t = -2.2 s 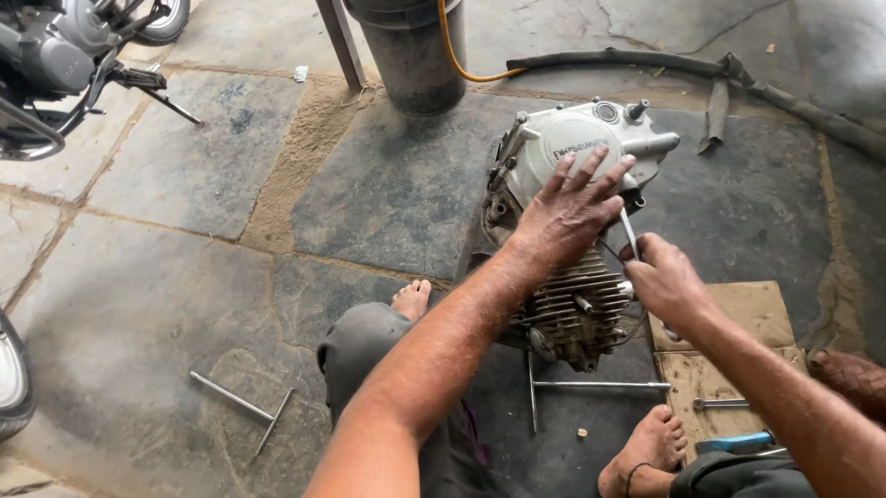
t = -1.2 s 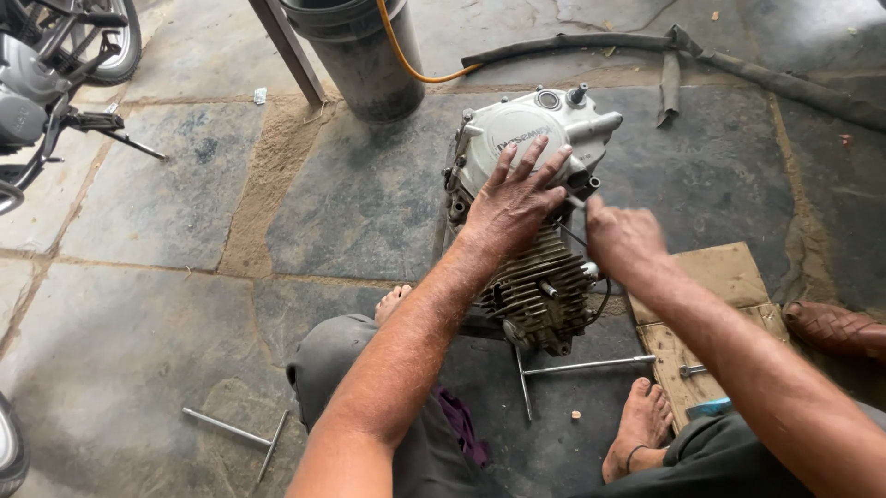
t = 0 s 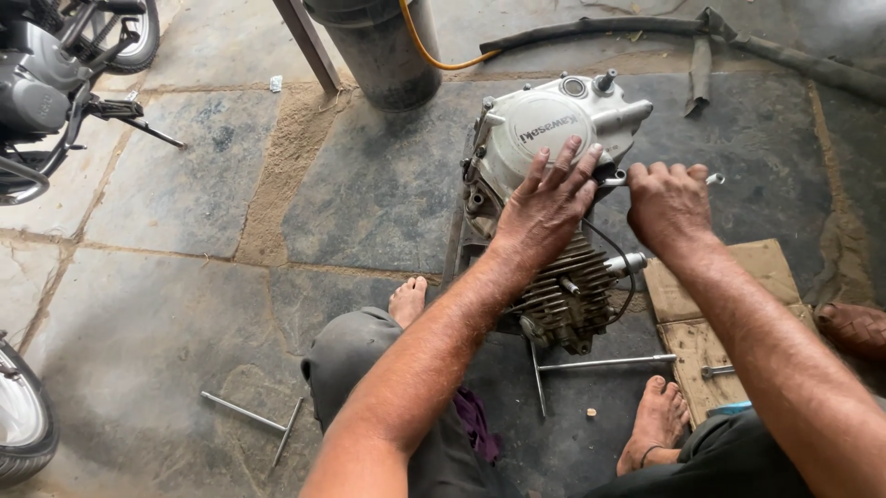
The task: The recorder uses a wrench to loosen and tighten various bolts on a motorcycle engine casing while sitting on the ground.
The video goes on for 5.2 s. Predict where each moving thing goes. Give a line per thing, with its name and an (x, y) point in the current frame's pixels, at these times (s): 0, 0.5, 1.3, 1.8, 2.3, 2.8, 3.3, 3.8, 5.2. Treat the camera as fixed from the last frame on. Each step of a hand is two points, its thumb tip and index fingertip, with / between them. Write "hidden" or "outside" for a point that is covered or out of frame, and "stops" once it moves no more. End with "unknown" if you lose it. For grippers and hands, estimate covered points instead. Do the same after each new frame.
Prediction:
silver double-ended ring wrench: (662, 180) (613, 242) (664, 199) (607, 248) (663, 206) (656, 207) (646, 234) (655, 197) (686, 201)
left hand: (576, 197)/(576, 190) (560, 204)/(586, 187) (560, 205)/(588, 183) (562, 202)/(571, 191) (544, 192)/(583, 167) (563, 197)/(577, 188) (556, 201)/(593, 178) (571, 198)/(578, 180) (561, 218)/(596, 166)
right hand: (646, 182)/(642, 189) (607, 238)/(603, 242) (647, 192)/(649, 200) (592, 249)/(581, 241) (650, 204)/(655, 211) (642, 208)/(645, 208) (637, 233)/(641, 234) (632, 194)/(637, 197) (669, 182)/(673, 190)

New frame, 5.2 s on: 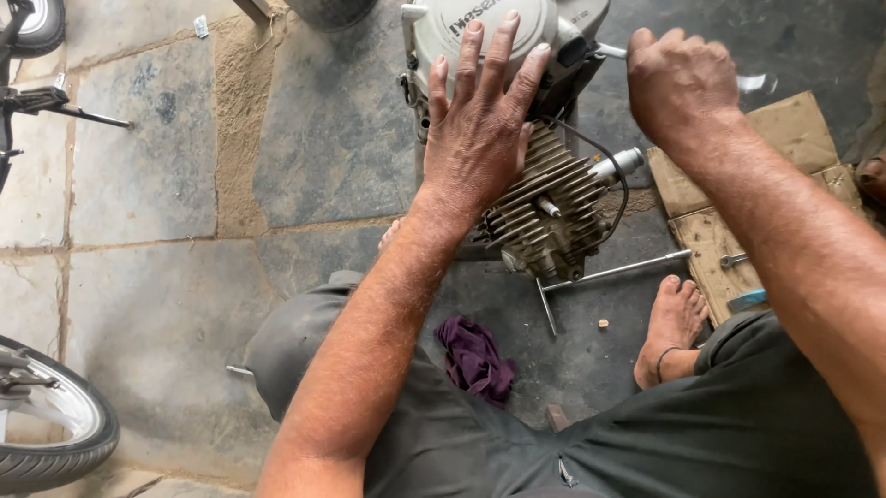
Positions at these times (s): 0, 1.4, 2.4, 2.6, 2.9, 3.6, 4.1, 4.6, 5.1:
silver double-ended ring wrench: (678, 66) (673, 64) (618, 129) (608, 123) (660, 93) (604, 146) (668, 57) (593, 150) (619, 114)
left hand: (521, 129)/(543, 53) (515, 128)/(541, 48) (517, 112)/(551, 73) (521, 115)/(554, 65) (519, 117)/(559, 66) (533, 102)/(541, 87) (541, 101)/(548, 85) (546, 108)/(547, 86) (538, 123)/(554, 74)
right hand: (652, 47)/(659, 55) (659, 76)/(671, 67) (608, 121)/(618, 110) (592, 123)/(589, 124) (628, 103)/(627, 91) (576, 134)/(574, 122) (629, 61)/(630, 78) (573, 131)/(567, 121) (592, 101)/(603, 91)

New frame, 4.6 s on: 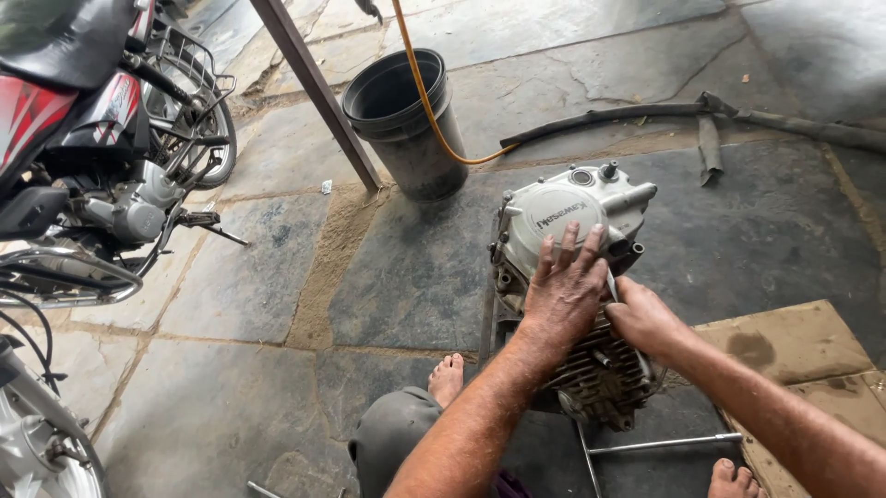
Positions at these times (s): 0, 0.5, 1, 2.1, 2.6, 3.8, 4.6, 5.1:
silver double-ended ring wrench: (627, 322) (648, 300) (622, 329) (703, 293) (683, 270) (662, 301) (673, 276) (654, 310)
left hand: (591, 285)/(592, 269) (584, 294)/(599, 263) (570, 297)/(559, 296) (577, 288)/(593, 242) (576, 287)/(598, 265) (583, 290)/(588, 231) (581, 287)/(599, 263) (586, 273)/(595, 263)
right hand: (611, 305)/(606, 296) (627, 286)/(635, 280) (603, 316)/(606, 317) (660, 280)/(666, 278) (641, 260)/(645, 260) (645, 304)/(650, 293) (650, 269)/(657, 267) (634, 312)/(647, 298)

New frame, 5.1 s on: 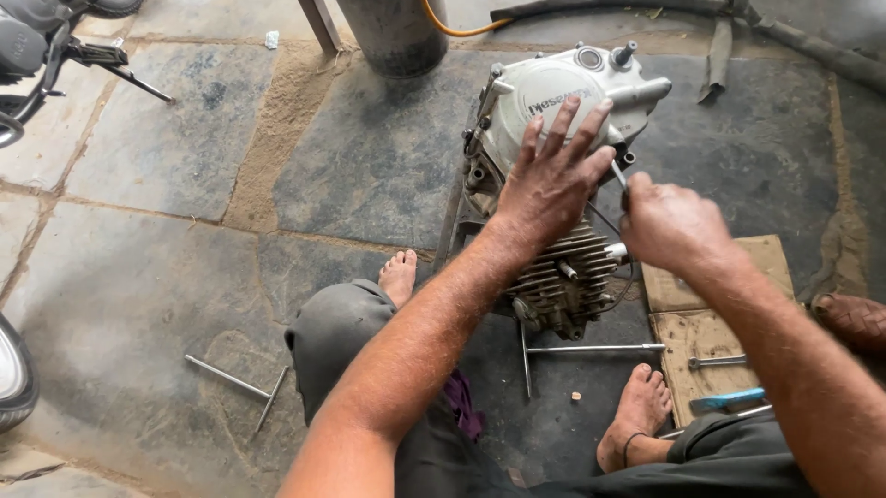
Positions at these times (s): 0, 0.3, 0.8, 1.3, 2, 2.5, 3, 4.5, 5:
silver double-ended ring wrench: (647, 219) (676, 200) (663, 204) (678, 203) (619, 232) (686, 199) (677, 176) (623, 246) (683, 204)
left hand: (583, 170)/(596, 159) (576, 179)/(589, 169) (585, 180)/(592, 159) (574, 181)/(607, 158) (592, 176)/(593, 160) (580, 183)/(615, 154) (587, 188)/(606, 162) (588, 195)/(589, 169) (571, 174)/(609, 158)
right hand: (626, 218)/(642, 205) (653, 187)/(660, 189) (643, 199)/(649, 193) (660, 202)/(665, 207) (619, 234)/(635, 218) (669, 194)/(675, 197) (662, 168)/(668, 170) (613, 231)/(627, 225) (668, 200)/(674, 200)

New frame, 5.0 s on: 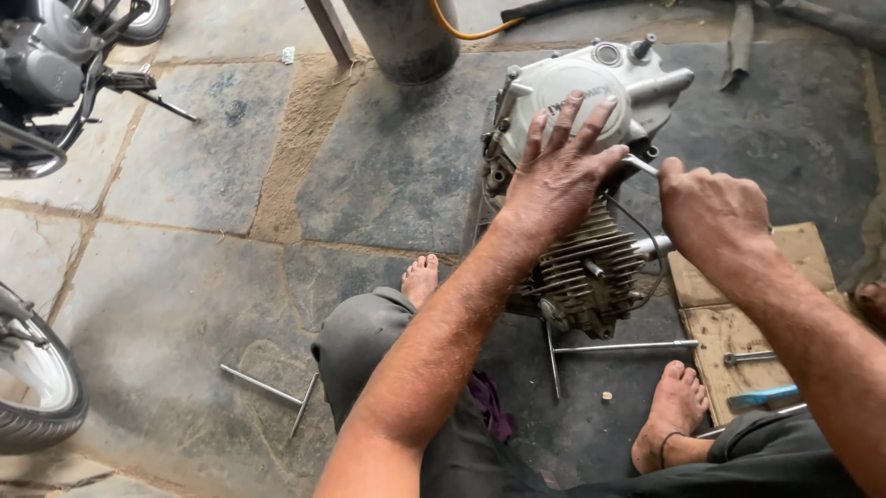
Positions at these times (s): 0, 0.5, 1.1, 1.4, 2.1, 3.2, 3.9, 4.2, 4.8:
silver double-ended ring wrench: (696, 194) (702, 158) (694, 204) (701, 161) (715, 170) (705, 181) (700, 152) (694, 162) (701, 162)
left hand: (579, 169)/(617, 151) (595, 176)/(599, 165) (583, 187)/(626, 159) (574, 183)/(615, 157) (600, 191)/(619, 154) (592, 187)/(617, 153) (590, 183)/(604, 107) (594, 184)/(617, 154) (596, 194)/(609, 158)
right hand: (680, 191)/(687, 190) (671, 154)/(680, 154) (680, 208)/(683, 200) (680, 165)/(687, 158) (683, 165)/(687, 164) (673, 177)/(681, 176) (686, 147)/(695, 146) (667, 156)/(680, 152) (677, 150)/(689, 143)

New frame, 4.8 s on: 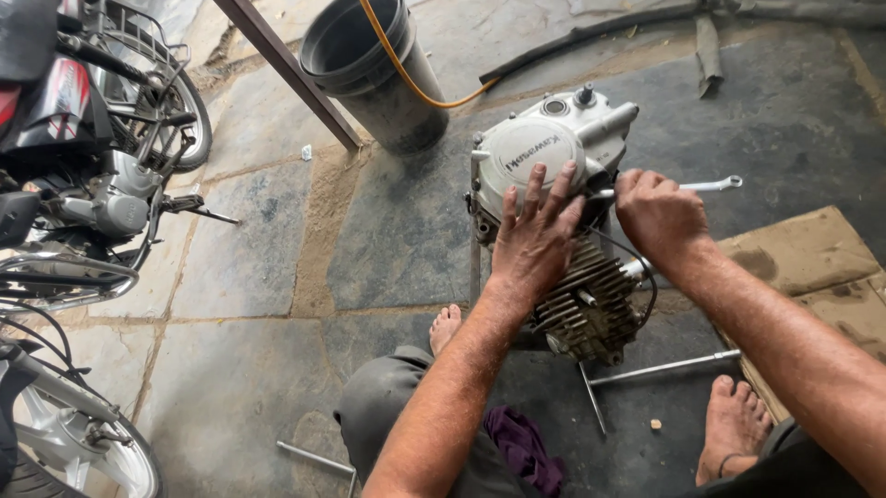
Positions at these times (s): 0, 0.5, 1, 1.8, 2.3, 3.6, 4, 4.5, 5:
silver double-ended ring wrench: (664, 188) (610, 260) (654, 217) (614, 260) (656, 204) (661, 218) (668, 183) (666, 217) (605, 266)
left hand: (575, 236)/(577, 202) (557, 220)/(562, 211) (547, 230)/(563, 184) (555, 229)/(574, 200) (557, 224)/(572, 184) (556, 232)/(576, 190) (563, 230)/(578, 196) (571, 225)/(580, 196) (560, 223)/(571, 204)
right hand: (638, 182)/(649, 173) (595, 251)/(603, 243) (642, 219)/(646, 214) (602, 250)/(610, 241) (633, 200)/(642, 200) (642, 211)/(649, 214) (638, 182)/(653, 181) (627, 208)/(637, 209) (597, 245)/(606, 239)

